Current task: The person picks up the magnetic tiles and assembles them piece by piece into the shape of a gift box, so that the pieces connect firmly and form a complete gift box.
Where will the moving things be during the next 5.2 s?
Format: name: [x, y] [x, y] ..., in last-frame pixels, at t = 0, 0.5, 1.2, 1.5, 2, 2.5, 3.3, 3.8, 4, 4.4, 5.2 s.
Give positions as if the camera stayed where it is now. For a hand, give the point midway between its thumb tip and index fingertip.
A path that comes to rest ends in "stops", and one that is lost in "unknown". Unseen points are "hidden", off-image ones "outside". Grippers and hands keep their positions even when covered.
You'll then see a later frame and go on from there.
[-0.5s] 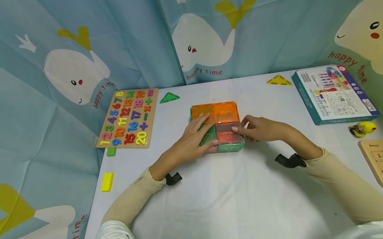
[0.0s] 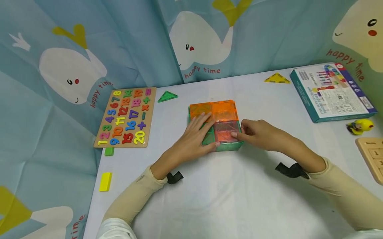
green triangular magnetic tile: [168, 96] [168, 96] [168, 96] [168, 96] [168, 96] [185, 108] [200, 120] stops
yellow triangular magnetic tile: [277, 78] [277, 78] [277, 78] [277, 78] [277, 78] [277, 78] [277, 78] [277, 78] [277, 78] [272, 79] [237, 110]
left hand: [225, 130] [220, 130] [204, 115] [175, 95] [175, 94] [192, 109] [209, 120] stops
right hand: [247, 137] [244, 141] [252, 132] [247, 114] [237, 107] [238, 106] [237, 106] [263, 86] [282, 77] [285, 79] [246, 113]

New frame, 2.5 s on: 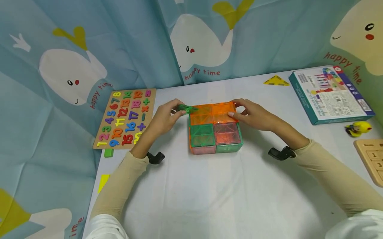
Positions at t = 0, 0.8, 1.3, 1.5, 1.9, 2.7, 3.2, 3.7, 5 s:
green triangular magnetic tile: [186, 109] [200, 121] stops
yellow triangular magnetic tile: [276, 81] [276, 81] [276, 81] [276, 80] [271, 81] [237, 111] [228, 120] stops
left hand: [192, 110] [209, 121] stops
right hand: [237, 108] [237, 107] [263, 88] [281, 79] [284, 81] [246, 115] [236, 124] stops

